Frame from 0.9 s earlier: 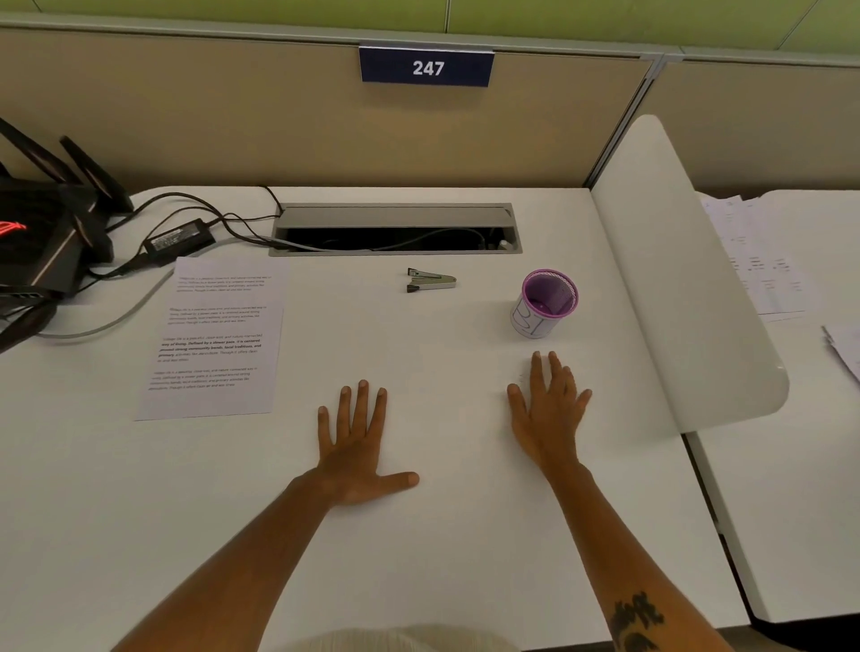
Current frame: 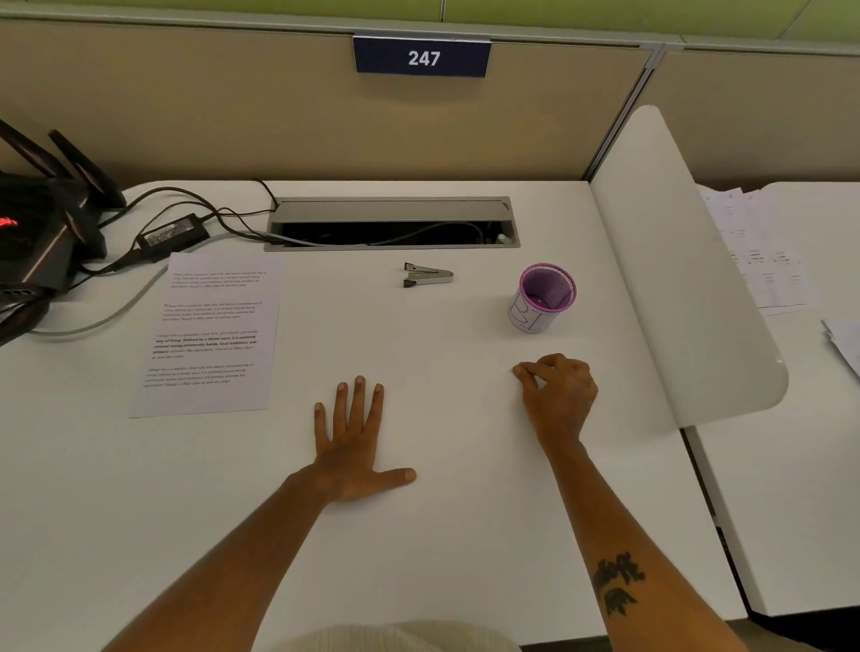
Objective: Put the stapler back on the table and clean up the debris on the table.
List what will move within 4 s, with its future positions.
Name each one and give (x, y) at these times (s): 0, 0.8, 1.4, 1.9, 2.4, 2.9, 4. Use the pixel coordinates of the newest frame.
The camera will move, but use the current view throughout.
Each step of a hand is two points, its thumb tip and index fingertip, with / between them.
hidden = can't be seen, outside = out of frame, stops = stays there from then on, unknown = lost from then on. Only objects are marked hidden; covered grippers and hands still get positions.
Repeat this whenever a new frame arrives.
tiny staple scrap: (517, 367) (520, 365) (554, 283) (554, 283) hidden hidden hidden
right hand: (522, 369)/(526, 369) (540, 381)/(528, 373) (569, 284)/(567, 286) (570, 287)/(558, 291) (565, 295)/(566, 292) (502, 398)/(542, 379) (513, 363)/(516, 362)

